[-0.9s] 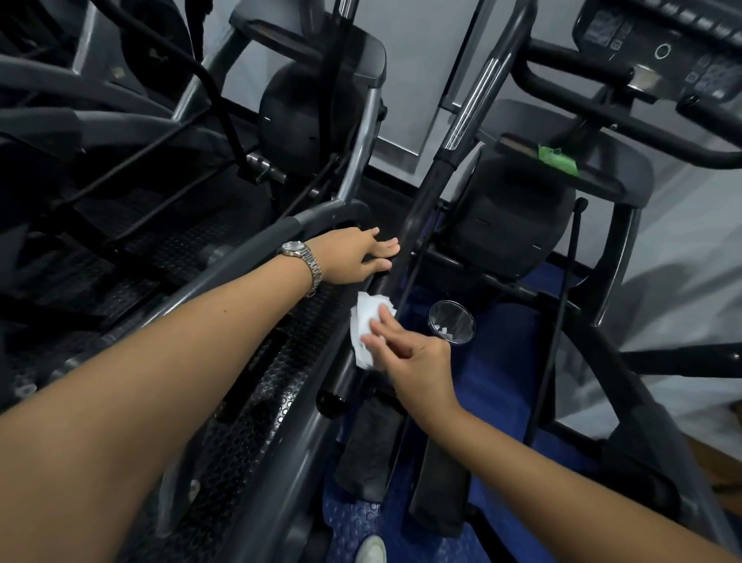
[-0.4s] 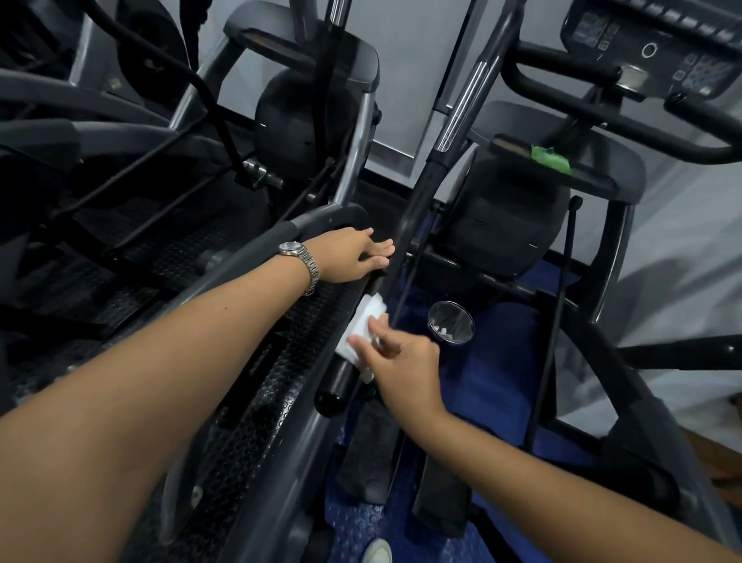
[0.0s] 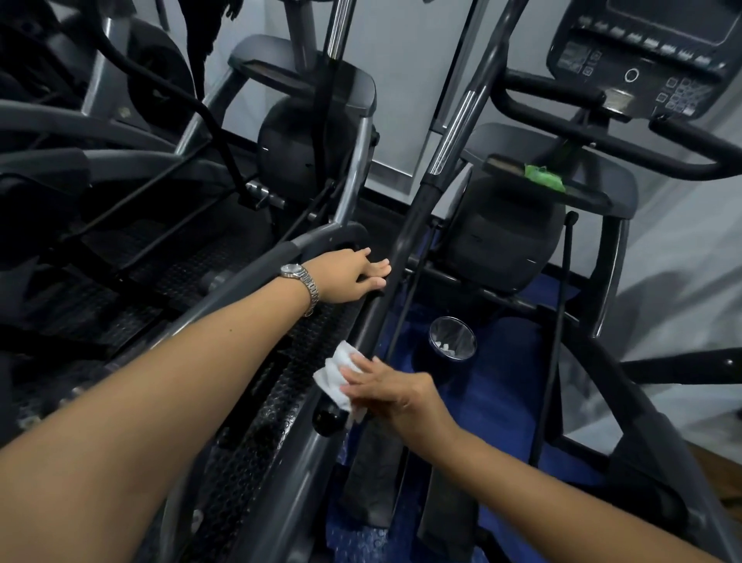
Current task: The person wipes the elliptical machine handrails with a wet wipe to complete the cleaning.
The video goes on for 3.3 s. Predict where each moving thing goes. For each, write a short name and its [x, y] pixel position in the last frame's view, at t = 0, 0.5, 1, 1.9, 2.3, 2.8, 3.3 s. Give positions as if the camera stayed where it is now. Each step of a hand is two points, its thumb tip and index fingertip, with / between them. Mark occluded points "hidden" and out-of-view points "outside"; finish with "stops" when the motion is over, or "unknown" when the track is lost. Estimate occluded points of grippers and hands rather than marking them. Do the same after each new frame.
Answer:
white wet wipe: [337, 377] [327, 419] [404, 316] [587, 287] [558, 283] [497, 309] [483, 304]
left hand: [382, 281]/[391, 268] [382, 281]/[392, 267] [399, 268]/[397, 282] [593, 294]/[593, 282] [559, 286]/[560, 278] [495, 298]/[500, 300] [475, 289]/[483, 293]
right hand: [355, 395]/[350, 374] [345, 424]/[337, 415] [416, 307]/[405, 307] [584, 282]/[580, 283] [561, 282]/[558, 279] [509, 305]/[499, 302] [494, 299]/[488, 298]

